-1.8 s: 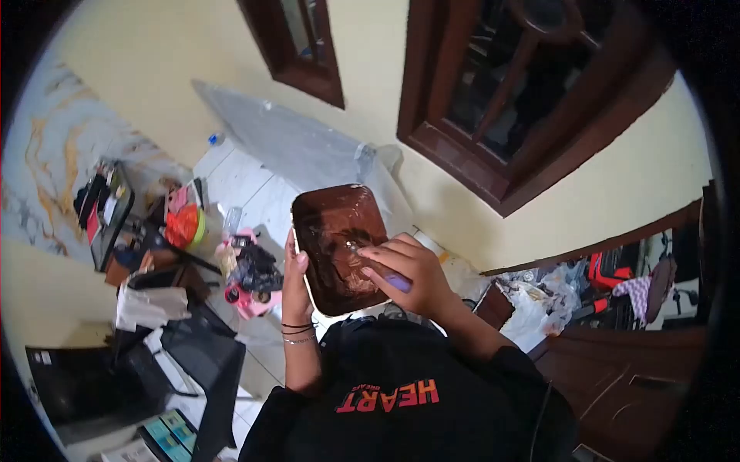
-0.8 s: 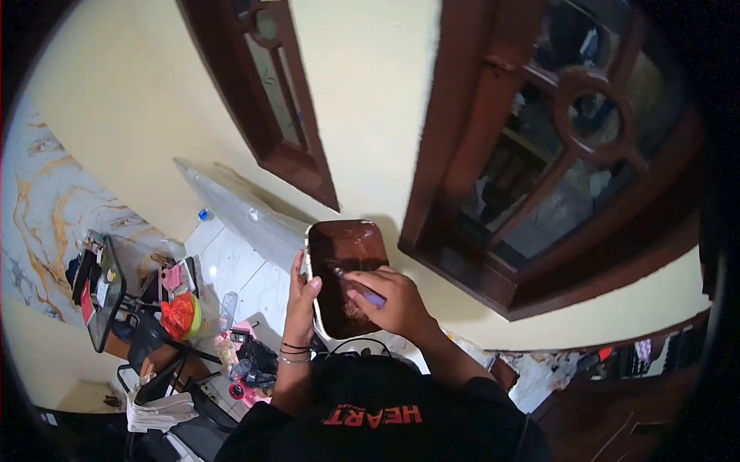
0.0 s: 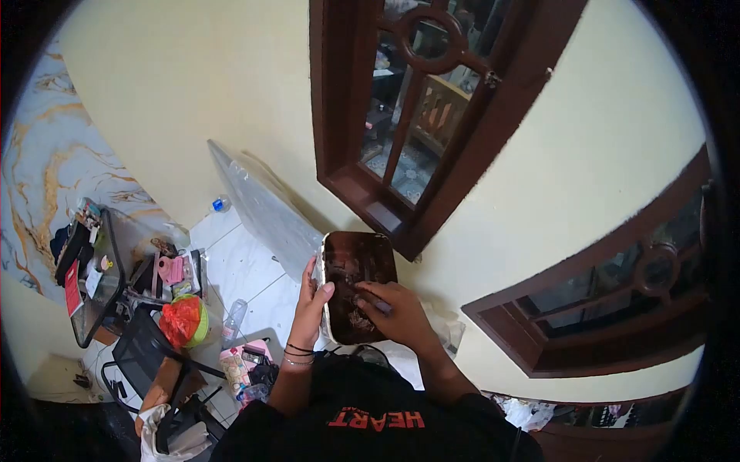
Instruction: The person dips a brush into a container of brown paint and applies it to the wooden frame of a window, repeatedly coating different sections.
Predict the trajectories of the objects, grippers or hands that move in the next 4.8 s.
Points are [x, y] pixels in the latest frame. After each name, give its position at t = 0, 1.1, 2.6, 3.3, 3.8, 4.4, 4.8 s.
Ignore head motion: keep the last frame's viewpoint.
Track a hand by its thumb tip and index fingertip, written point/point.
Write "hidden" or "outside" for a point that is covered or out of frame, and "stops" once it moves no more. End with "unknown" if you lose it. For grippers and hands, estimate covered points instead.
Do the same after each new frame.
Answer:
rectangular paint container: [360, 286] [340, 173] [343, 174] [326, 165] stops
purple-handled paintbrush: [368, 296] [340, 175] [363, 138] [439, 84] [447, 81] [456, 87] [465, 91]
left hand: [331, 283]/[316, 255] [324, 157]/[326, 150] [324, 157]/[330, 148] [304, 149]/[315, 142] stops
right hand: [359, 306]/[359, 287] [334, 180]/[341, 169] [356, 144]/[366, 133] [425, 91]/[443, 78] [432, 82]/[450, 79] [438, 88]/[454, 81] [449, 92]/[464, 84]

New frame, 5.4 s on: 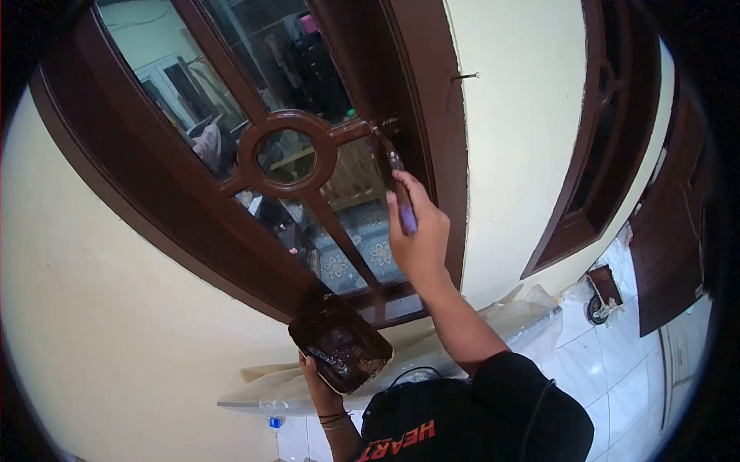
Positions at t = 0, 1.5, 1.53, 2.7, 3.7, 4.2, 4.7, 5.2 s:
rectangular paint container: [340, 344] [366, 335] stops
purple-handled paintbrush: [397, 179] [365, 311] [366, 310] [375, 110] [390, 106] [402, 170] [407, 169] [411, 170]
left hand: [309, 358]/[308, 336] [345, 348]/[319, 320] [344, 348]/[319, 320] [332, 348]/[324, 324] [333, 347]/[326, 327] stops
right hand: [391, 197]/[398, 174] [367, 319]/[361, 305] [367, 320]/[361, 306] [385, 101]/[387, 100] [385, 112]/[395, 107] [398, 178]/[406, 167] [401, 179]/[402, 168] [406, 182]/[406, 172]

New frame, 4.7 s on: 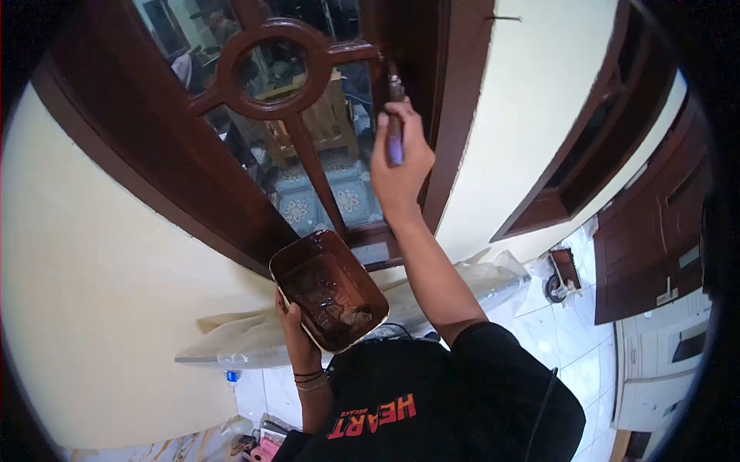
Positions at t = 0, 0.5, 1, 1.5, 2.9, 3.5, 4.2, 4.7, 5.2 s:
rectangular paint container: [328, 291] [330, 290] [331, 291] [332, 292] [340, 292] stops
purple-handled paintbrush: [395, 109] [399, 110] [392, 116] [399, 113] [390, 112] [404, 105] [405, 110] [400, 105] [402, 127]
left hand: [294, 305]/[286, 282] [295, 304]/[286, 279] [295, 303]/[290, 277] [298, 303]/[290, 279] [303, 303]/[300, 278] [309, 300]/[303, 276] [304, 304]/[298, 280] [305, 303]/[302, 279] [308, 301]/[304, 277]
right hand: [386, 119]/[390, 106] [391, 123]/[394, 111] [382, 141]/[384, 116] [391, 127]/[393, 108] [381, 121]/[389, 113] [390, 109]/[398, 99] [389, 116]/[397, 104] [388, 121]/[395, 105] [398, 139]/[399, 130]

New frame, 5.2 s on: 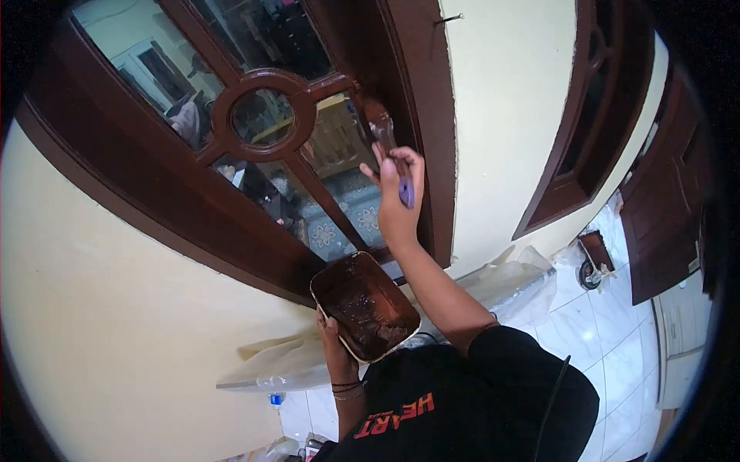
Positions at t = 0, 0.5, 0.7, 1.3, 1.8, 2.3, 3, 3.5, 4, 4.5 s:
rectangular paint container: [364, 306] [363, 308] [370, 307] [367, 306] [366, 304] [378, 299] [382, 294] [370, 300] stops
purple-handled paintbrush: [390, 148] [433, 140] [506, 109] [485, 110] [478, 119] [473, 120] [524, 110] [494, 66] [448, 16] [443, 3]
left hand: [332, 319]/[327, 297] [328, 320]/[325, 298] [334, 319]/[331, 297] [330, 319]/[328, 296] [327, 317]/[333, 294] [339, 311]/[344, 289] [341, 308]/[349, 285] [329, 313]/[334, 287] [330, 315]/[329, 289] [331, 315]/[333, 294]
right hand: [387, 160]/[388, 150] [417, 173]/[420, 142] [513, 130]/[512, 104] [472, 135]/[481, 109] [480, 139]/[482, 115] [483, 149]/[479, 125] [515, 147]/[521, 119] [614, 105]/[583, 55] unknown

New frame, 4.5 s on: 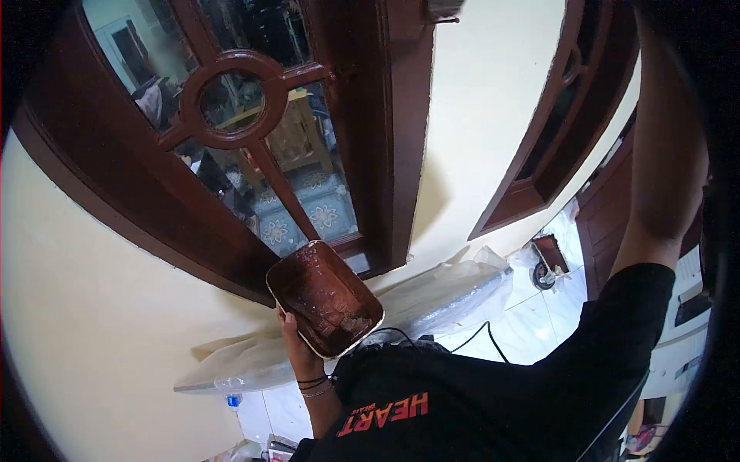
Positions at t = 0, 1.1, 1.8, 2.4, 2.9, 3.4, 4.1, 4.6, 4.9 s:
rectangular paint container: [325, 299] [338, 292] [328, 296] [308, 307] [303, 315] [296, 319] [310, 309] [321, 293] [320, 293]
purple-handled paintbrush: [444, 7] [493, 99] [388, 183] [340, 133] [316, 138] [332, 124] [336, 185] [327, 297] [325, 295]
left hand: [288, 315]/[288, 292] [297, 307]/[306, 289] [299, 304]/[296, 288] [271, 326]/[278, 302] [265, 335]/[272, 310] [262, 341]/[266, 319] [278, 326]/[276, 302] [295, 311]/[277, 288] [293, 312]/[275, 289]

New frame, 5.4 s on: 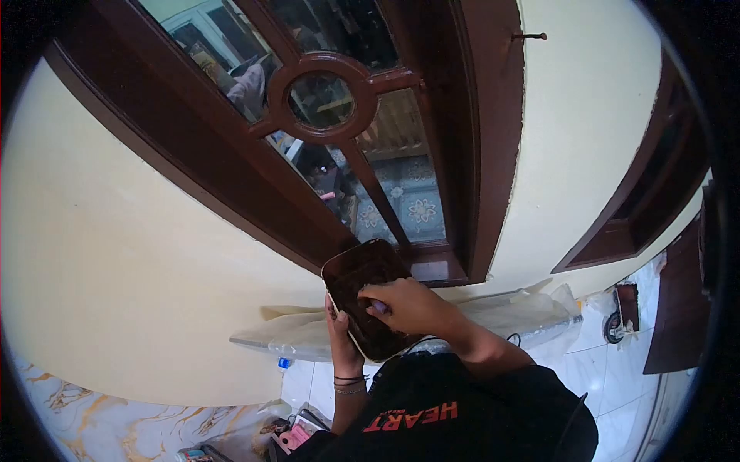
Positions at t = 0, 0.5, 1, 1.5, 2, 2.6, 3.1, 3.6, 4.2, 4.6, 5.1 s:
rectangular paint container: [375, 299] [376, 302] [374, 301] [376, 304] [367, 306] [364, 307] [363, 309] [368, 307] [369, 305] [351, 309] [364, 307]
purple-handled paintbrush: [372, 303] [373, 303] [374, 296] [445, 168] [444, 143] [424, 134] [408, 136] [430, 157] [443, 150] [456, 154] [444, 148]
left hand: [342, 314]/[337, 286] [343, 317]/[339, 288] [342, 316]/[339, 286] [339, 315]/[340, 288] [327, 317]/[335, 295] unknown
right hand: [368, 308]/[362, 296] [367, 310]/[364, 296] [367, 308]/[366, 292] [432, 180]/[436, 160] [432, 151]/[437, 136] [410, 141]/[409, 129] [395, 146]/[395, 137] [413, 167]/[417, 156] [431, 162]/[435, 150] [463, 153]/[463, 145] [436, 161]/[443, 149]

